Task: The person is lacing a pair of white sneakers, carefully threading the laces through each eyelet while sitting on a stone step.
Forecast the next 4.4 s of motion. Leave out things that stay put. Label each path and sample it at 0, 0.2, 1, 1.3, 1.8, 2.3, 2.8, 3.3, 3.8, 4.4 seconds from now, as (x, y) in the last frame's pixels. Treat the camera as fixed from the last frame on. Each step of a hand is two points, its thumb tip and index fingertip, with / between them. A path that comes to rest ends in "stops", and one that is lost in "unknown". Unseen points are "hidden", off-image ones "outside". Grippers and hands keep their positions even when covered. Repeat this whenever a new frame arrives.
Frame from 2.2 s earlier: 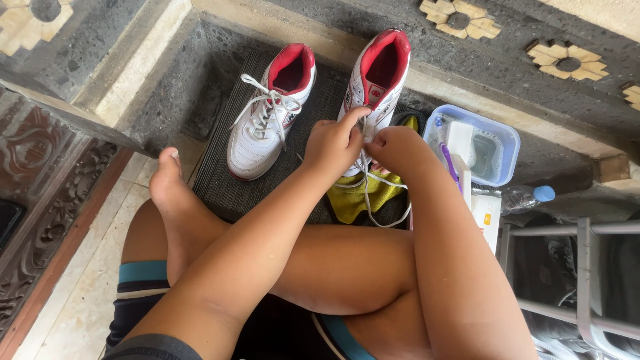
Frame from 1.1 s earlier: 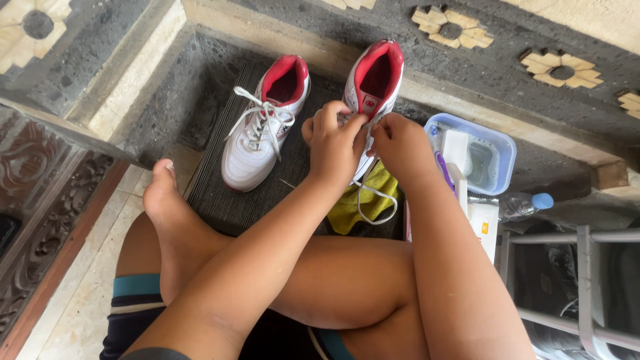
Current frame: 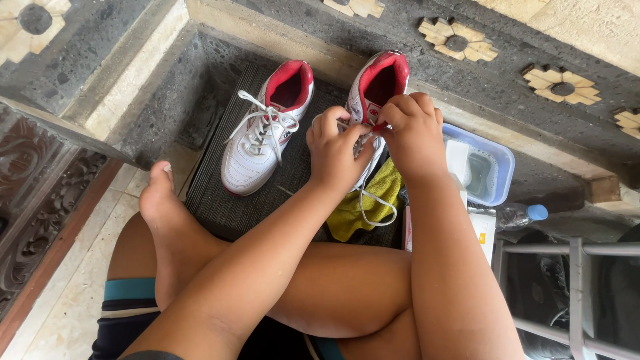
white shoelace: (368, 180) (367, 179) (362, 189) (364, 191) (363, 190) (369, 185) (374, 129) (353, 115) (349, 119) (350, 124)
right hand: (376, 132)/(385, 123) (380, 136)/(383, 127) (386, 108)/(388, 113) (378, 133)/(387, 127) (378, 121)/(378, 121) (370, 126)/(383, 125) (390, 109)/(384, 106) (374, 120)/(374, 124) (374, 124)/(375, 127) (369, 130)/(377, 116)

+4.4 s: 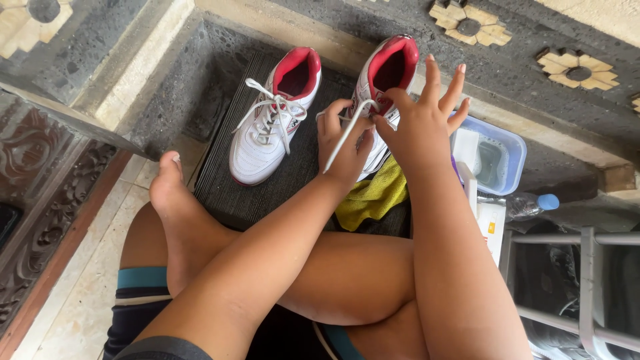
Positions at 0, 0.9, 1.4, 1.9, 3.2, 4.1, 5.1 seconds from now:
white shoelace: (358, 114) (337, 106) (341, 112) (382, 127) (376, 154) (358, 149) (357, 160)
left hand: (370, 131)/(374, 124) (389, 170)/(375, 119) (379, 161)/(378, 119) (376, 160)/(375, 125) (403, 169)/(372, 129) (334, 107)/(344, 127) (350, 124)/(348, 124)
right hand: (377, 120)/(385, 106) (382, 111)/(382, 114) (376, 117)/(388, 106) (437, 89)/(424, 80) (369, 117)/(368, 143) (355, 164)/(376, 177) (381, 120)/(376, 114)

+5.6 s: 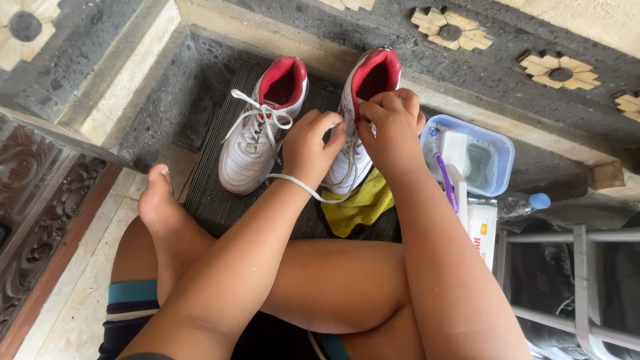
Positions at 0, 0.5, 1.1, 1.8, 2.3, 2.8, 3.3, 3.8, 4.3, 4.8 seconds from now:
white shoelace: (348, 160) (348, 152) (349, 151) (350, 156) (349, 162) (350, 150) (354, 137) (359, 128) (359, 125) (366, 123)
left hand: (340, 126)/(338, 126) (347, 123)/(342, 119) (346, 119)/(337, 122) (351, 116)/(333, 117) (349, 116)/(336, 122) (360, 122)/(339, 104) (365, 146)/(337, 102) (367, 176)/(339, 106) (366, 170)/(326, 104) (367, 166)/(324, 104)
right hand: (365, 123)/(361, 118) (363, 121)/(357, 120) (360, 122)/(358, 122) (359, 124)/(357, 112) (374, 113)/(374, 107) (363, 123)/(365, 112) (381, 97)/(380, 93) (394, 93)/(397, 82) (365, 121)/(367, 112) (390, 92)/(387, 92)

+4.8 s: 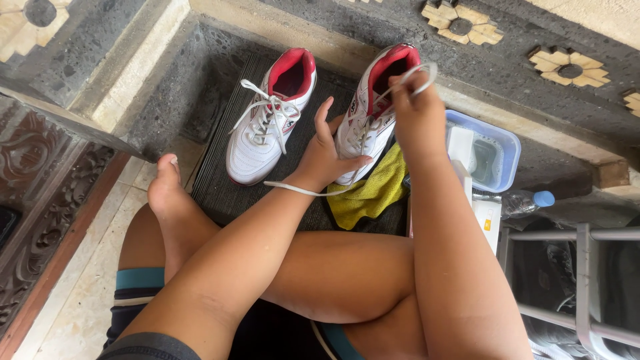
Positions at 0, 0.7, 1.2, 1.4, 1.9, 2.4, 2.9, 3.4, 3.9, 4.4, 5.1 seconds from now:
white sneaker with red lining: (372, 114) (374, 113) (376, 114) (376, 113) (379, 117) (379, 117) (379, 117) (379, 122) (386, 121) (384, 118) (378, 124)
white shoelace: (374, 117) (362, 121) (364, 122) (368, 124) (381, 119) (379, 118) (376, 120) (369, 141) (387, 134) (378, 156) (381, 153)
left hand: (373, 160)/(332, 97) (360, 137)/(337, 94) (364, 138)/(341, 122) (362, 138)/(342, 128) (358, 128)/(351, 133) (345, 103)/(356, 110) (327, 111)/(331, 113) (364, 141)/(367, 125) (384, 131)/(389, 112) (381, 122)/(384, 112) (367, 118)/(359, 119)
right hand: (399, 86)/(396, 86) (377, 119)/(374, 110) (380, 108)/(375, 105) (392, 104)/(384, 104) (432, 87)/(423, 91) (426, 91)/(419, 96) (452, 88)/(449, 96) (396, 139)/(383, 152) (410, 108)/(420, 114) (391, 127)/(385, 136) (390, 123)/(388, 129)

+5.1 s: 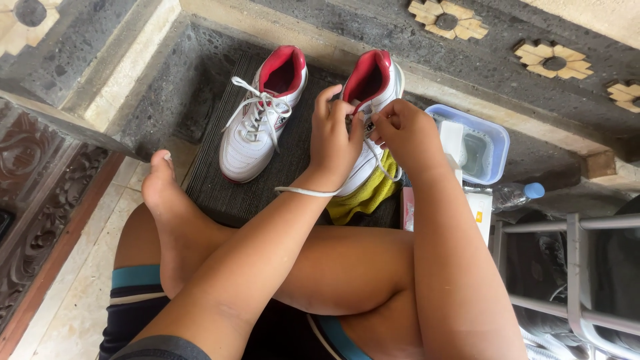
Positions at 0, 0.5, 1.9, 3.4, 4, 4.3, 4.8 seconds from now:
white sneaker with red lining: (368, 120) (366, 120) (370, 123) (366, 123) (368, 107) stops
white shoelace: (372, 148) (371, 149) (323, 197) (375, 116) (360, 130) stops
left hand: (357, 114)/(349, 116) (355, 114)/(348, 117) (369, 128)/(361, 129) (364, 122)/(359, 132) (333, 132)/(338, 120) (323, 124)/(331, 133) (310, 120)/(320, 129)
right hand: (380, 119)/(378, 125) (369, 124)/(368, 133) (372, 117)/(376, 119) (408, 73)/(391, 72) (379, 111)/(386, 108) (391, 112)/(379, 111) (457, 101)/(449, 86)

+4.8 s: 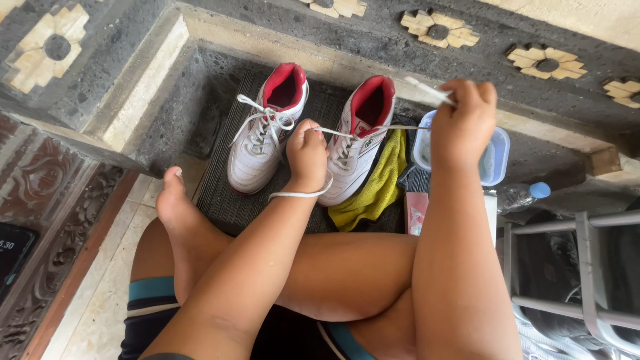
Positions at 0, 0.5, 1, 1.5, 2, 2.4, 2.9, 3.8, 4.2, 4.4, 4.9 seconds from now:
white shoelace: (358, 137) (352, 124) (394, 113) (372, 99) (356, 114) (350, 110) (355, 114) (352, 108) (345, 114) (348, 116) (352, 118)
left hand: (312, 132)/(323, 140) (351, 79)/(375, 66) (391, 98)/(397, 79) (356, 102)/(354, 117) (347, 133)/(339, 119) (349, 118)/(350, 112) (342, 125)/(331, 145) (336, 104)/(326, 131) (347, 107)/(327, 102) (352, 112)/(343, 96) (352, 105)/(343, 102)
right hand: (454, 107)/(445, 93) (374, 138)/(367, 118) (361, 128)/(365, 114) (359, 114)/(357, 114) (358, 117)/(373, 83) (364, 122)/(356, 114) (361, 118)/(365, 107) (349, 120)/(358, 88) (351, 111)/(345, 107) (350, 116)/(347, 114) (352, 121)/(377, 75)

